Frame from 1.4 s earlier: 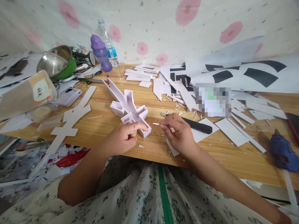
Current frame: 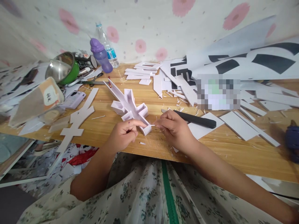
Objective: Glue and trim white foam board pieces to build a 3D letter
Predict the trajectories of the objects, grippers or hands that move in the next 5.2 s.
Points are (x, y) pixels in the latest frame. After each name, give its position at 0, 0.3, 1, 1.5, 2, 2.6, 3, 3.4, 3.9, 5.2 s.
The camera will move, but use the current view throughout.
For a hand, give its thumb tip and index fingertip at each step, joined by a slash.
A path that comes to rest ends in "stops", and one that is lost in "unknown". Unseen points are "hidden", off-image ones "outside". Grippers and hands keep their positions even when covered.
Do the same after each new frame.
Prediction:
white foam board 3D letter: (131, 109) (131, 109) (130, 110) (132, 103) (132, 102) (132, 101) (131, 102) (131, 101) (131, 100) (134, 103)
thin white foam sliver: (152, 126) (152, 126) (151, 125) (152, 115) (154, 113) (154, 116) (152, 113) (155, 114) (156, 118) (151, 120)
left hand: (134, 133)/(144, 127) (130, 133)/(135, 126) (136, 126)/(141, 125) (135, 116)/(139, 115) (135, 114)/(138, 114) (134, 114)/(137, 114) (134, 114)/(137, 113) (133, 113)/(137, 112) (134, 114)/(137, 113) (141, 118)/(144, 118)
right hand: (160, 124)/(153, 126) (160, 124)/(154, 127) (160, 127)/(152, 127) (165, 123)/(154, 113) (166, 121)/(154, 112) (167, 125)/(156, 117) (169, 121)/(156, 114) (166, 124)/(156, 117) (166, 126)/(158, 122) (163, 122)/(154, 125)

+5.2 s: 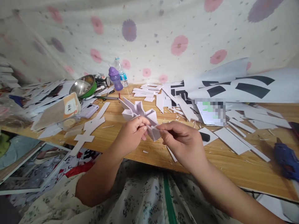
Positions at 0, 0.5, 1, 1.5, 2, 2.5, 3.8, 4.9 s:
white foam board 3D letter: (141, 116) (140, 116) (139, 116) (140, 115) (140, 115) (140, 115) (139, 115) (135, 119)
thin white foam sliver: (154, 128) (155, 128) (156, 130) (155, 135) (156, 136) (157, 139) (156, 141) (160, 148)
left hand: (146, 127)/(149, 127) (146, 128)/(149, 128) (145, 127)/(149, 127) (145, 125)/(148, 125) (145, 125)/(148, 125) (144, 125)/(148, 125) (143, 125)/(145, 125) (138, 133)/(141, 133)
right hand: (162, 130)/(156, 131) (162, 129)/(156, 133) (161, 132)/(157, 135) (157, 135)/(158, 142) (158, 137)/(159, 144) (159, 140)/(161, 147) (159, 144)/(160, 151) (166, 149)/(164, 152)

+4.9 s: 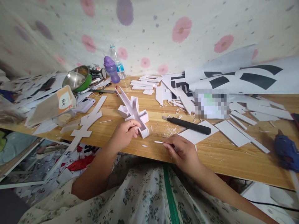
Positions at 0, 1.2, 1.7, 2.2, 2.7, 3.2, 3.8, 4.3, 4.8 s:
thin white foam sliver: (159, 142) (152, 151) (128, 122) (132, 119) (131, 113) (155, 140) (164, 143) (162, 144) (161, 148)
left hand: (137, 127)/(140, 127) (145, 150)/(143, 157) (127, 127)/(128, 131) (128, 121)/(129, 125) (128, 115)/(128, 118) (147, 141)/(147, 146) (162, 138)/(160, 147) (157, 140)/(160, 153) (160, 146)/(160, 161)
right hand: (166, 143)/(164, 146) (161, 139)/(158, 140) (149, 131)/(148, 133) (157, 128)/(151, 131) (140, 163)/(132, 152) (163, 142)/(156, 133) (170, 143)/(164, 143) (170, 144)/(164, 145) (166, 148)/(158, 149)

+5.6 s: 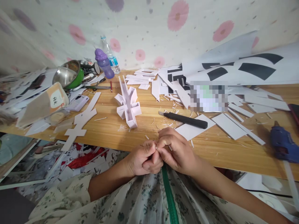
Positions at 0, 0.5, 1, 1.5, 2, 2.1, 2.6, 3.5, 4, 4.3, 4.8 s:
thin white foam sliver: (157, 146) (158, 147) (158, 144) (157, 142) (160, 143) (161, 143) (158, 140) (160, 141) stops
left hand: (156, 143)/(150, 164) (156, 146)/(154, 164) (157, 142)/(153, 163) (152, 138)/(152, 165) (153, 140)/(155, 165) (152, 140)/(156, 164) (153, 139)/(155, 162) (149, 138)/(151, 153) (151, 140)/(154, 154) (151, 139)/(152, 152) (157, 141)/(155, 144)
right hand: (159, 149)/(158, 150) (161, 148)/(160, 151) (161, 147)/(163, 150) (159, 144)/(155, 142) (159, 143)/(160, 148) (160, 143)/(161, 148) (162, 139)/(161, 142) (161, 140)/(165, 147) (155, 142)/(157, 148) (159, 138)/(162, 145) (160, 141)/(153, 144)

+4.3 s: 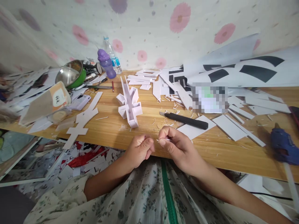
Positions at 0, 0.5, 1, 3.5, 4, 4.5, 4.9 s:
white foam board 3D letter: (129, 104) (129, 104) (129, 104) (129, 128) (132, 128) (124, 132) (125, 137)
thin white foam sliver: (163, 140) (162, 140) (162, 153) hidden hidden hidden hidden
left hand: (152, 138)/(153, 151) (158, 140)/(156, 144) (153, 156)/(154, 161) (111, 129)/(115, 127) (113, 127)/(120, 128) (108, 125)/(116, 128) (101, 125)/(112, 127)
right hand: (160, 137)/(163, 144) (161, 140)/(154, 143) (161, 155)/(162, 155) unknown

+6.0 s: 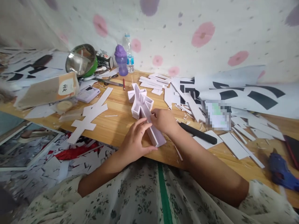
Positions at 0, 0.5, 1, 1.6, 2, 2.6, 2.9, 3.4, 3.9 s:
black utility knife: (196, 133) (196, 133) (196, 133) (196, 133) (196, 133) (196, 133) (193, 131) (208, 169) (201, 174)
rectangular white foam board piece: (202, 142) (202, 142) (202, 142) (196, 148) (198, 143) (186, 146) (176, 161) (177, 162) (178, 166)
left hand: (157, 147)/(153, 124) (149, 134)/(150, 128) (149, 140)/(152, 136) (145, 139)/(148, 135) (146, 147)/(151, 147) (198, 163)/(183, 131) (182, 174)/(174, 150) (184, 175)/(176, 156) (185, 182)/(176, 161)
right hand: (152, 115)/(152, 116) (169, 144)/(162, 139) (181, 142)/(178, 131) (195, 155)/(185, 140) (202, 145)/(200, 145) (195, 165)/(191, 155) (186, 134)/(185, 127) (213, 181)/(197, 162) (205, 185)/(193, 170)

